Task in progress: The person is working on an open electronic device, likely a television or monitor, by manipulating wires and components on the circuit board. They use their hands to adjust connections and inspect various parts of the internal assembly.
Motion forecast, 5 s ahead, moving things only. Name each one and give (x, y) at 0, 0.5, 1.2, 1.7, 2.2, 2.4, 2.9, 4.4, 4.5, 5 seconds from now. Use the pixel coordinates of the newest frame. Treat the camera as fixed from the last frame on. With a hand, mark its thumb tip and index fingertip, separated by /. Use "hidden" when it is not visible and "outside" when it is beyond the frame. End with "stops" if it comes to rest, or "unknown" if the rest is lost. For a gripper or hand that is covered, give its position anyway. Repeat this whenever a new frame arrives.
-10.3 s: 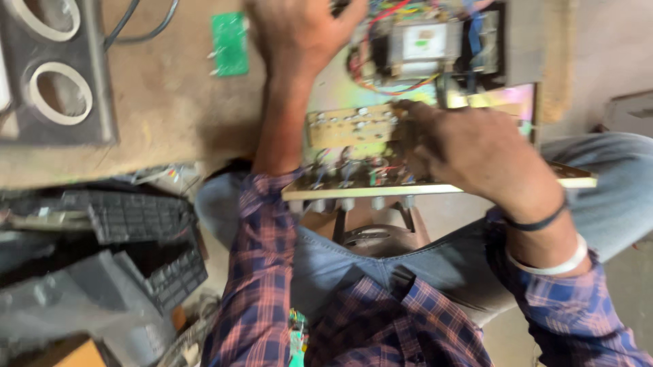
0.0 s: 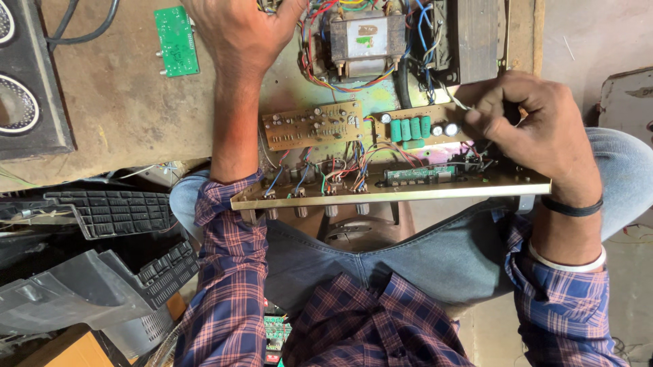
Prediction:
open metal amplifier chassis: hidden hidden (374, 71) (376, 78) (375, 91) (378, 85) (379, 77) (373, 77) stops
right hand: (474, 116)/(490, 119) (465, 113)/(477, 112) (502, 94)/(506, 93) (504, 287)/(483, 276) (550, 243)/(520, 243) (579, 1)/(587, 12) outside outside outside outside

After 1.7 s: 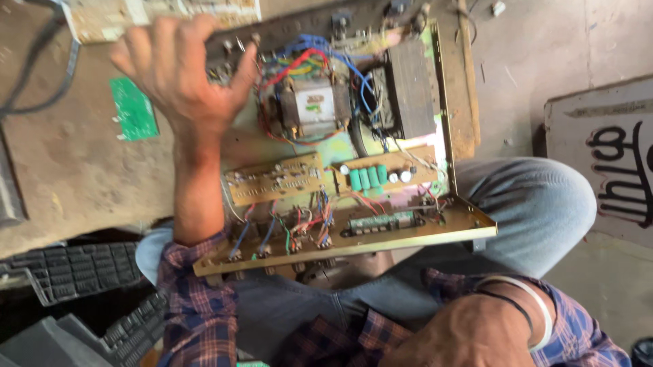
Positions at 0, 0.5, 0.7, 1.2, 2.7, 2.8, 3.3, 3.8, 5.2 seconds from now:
left hand: (244, 54)/(207, 28) (250, 66)/(217, 42) (252, 57)/(218, 37) (255, 49)/(216, 33) (253, 54)/(215, 37) (252, 55)/(215, 38) (251, 57)/(215, 42) stops
right hand: outside (503, 349)/(478, 339) (501, 95)/(509, 103) (427, 34)/(434, 37) (422, 14)/(425, 49) (425, 15)/(425, 50) (436, 25)/(423, 53) (425, 42)/(417, 54) (418, 44)/(414, 55)

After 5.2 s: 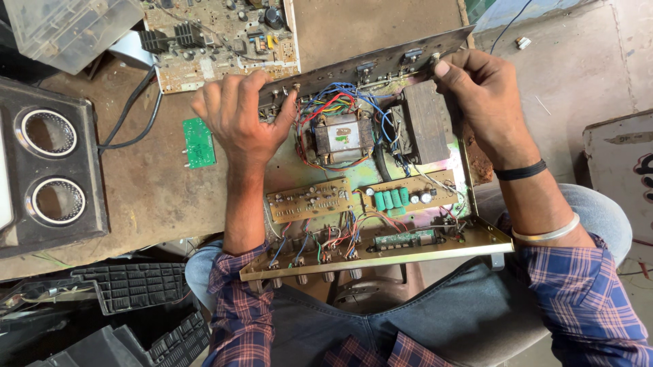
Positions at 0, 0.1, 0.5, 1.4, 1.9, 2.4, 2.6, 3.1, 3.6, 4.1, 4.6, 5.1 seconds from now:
right hand: (441, 68)/(438, 78) (434, 69)/(436, 77) (435, 67)/(449, 66) (436, 69)/(448, 61) (438, 69)/(449, 61) (437, 68)/(444, 63) (437, 67)/(445, 62) (441, 69)/(449, 70) (440, 64)/(448, 61) (446, 53)/(453, 57) (453, 56)/(459, 61) (439, 64)/(468, 60)

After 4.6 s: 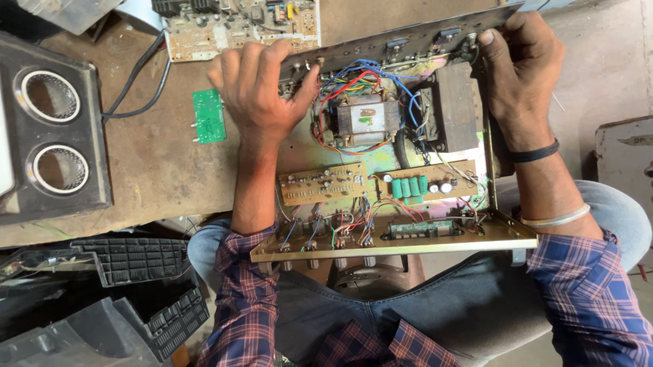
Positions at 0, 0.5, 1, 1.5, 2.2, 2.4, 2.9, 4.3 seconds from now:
open metal amplifier chassis: (386, 144) (391, 142) (384, 148) (351, 149) (348, 149) (345, 150) (348, 149) (371, 158)
left hand: (317, 64)/(288, 47) (316, 61)/(287, 41) (309, 68)/(283, 48) (281, 82)/(265, 68) (276, 91)/(253, 81) (275, 91)/(252, 83) (277, 87)/(256, 77) (300, 74)/(269, 56)
right hand: (488, 36)/(494, 42) (473, 44)/(503, 42) (486, 34)/(491, 49) (457, 43)/(458, 29) (458, 43)/(453, 38) (455, 45)/(454, 36) (445, 46)/(453, 44) (443, 57)/(473, 45)

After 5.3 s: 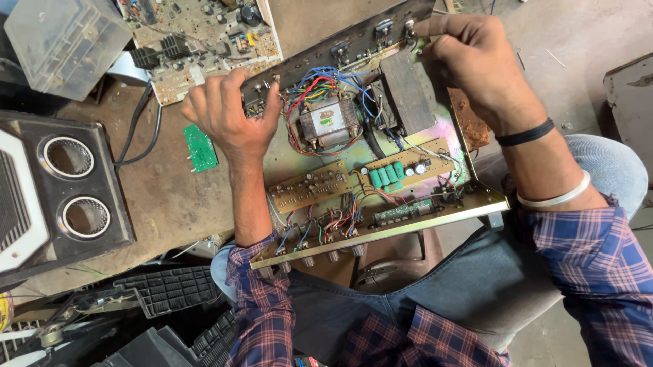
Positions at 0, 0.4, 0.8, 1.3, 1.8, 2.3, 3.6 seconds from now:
right hand: (436, 49)/(416, 34) (440, 44)/(418, 39) (418, 31)/(425, 53) (419, 32)/(412, 41) (404, 42)/(428, 46) (416, 43)/(446, 13) (426, 25)/(441, 19)

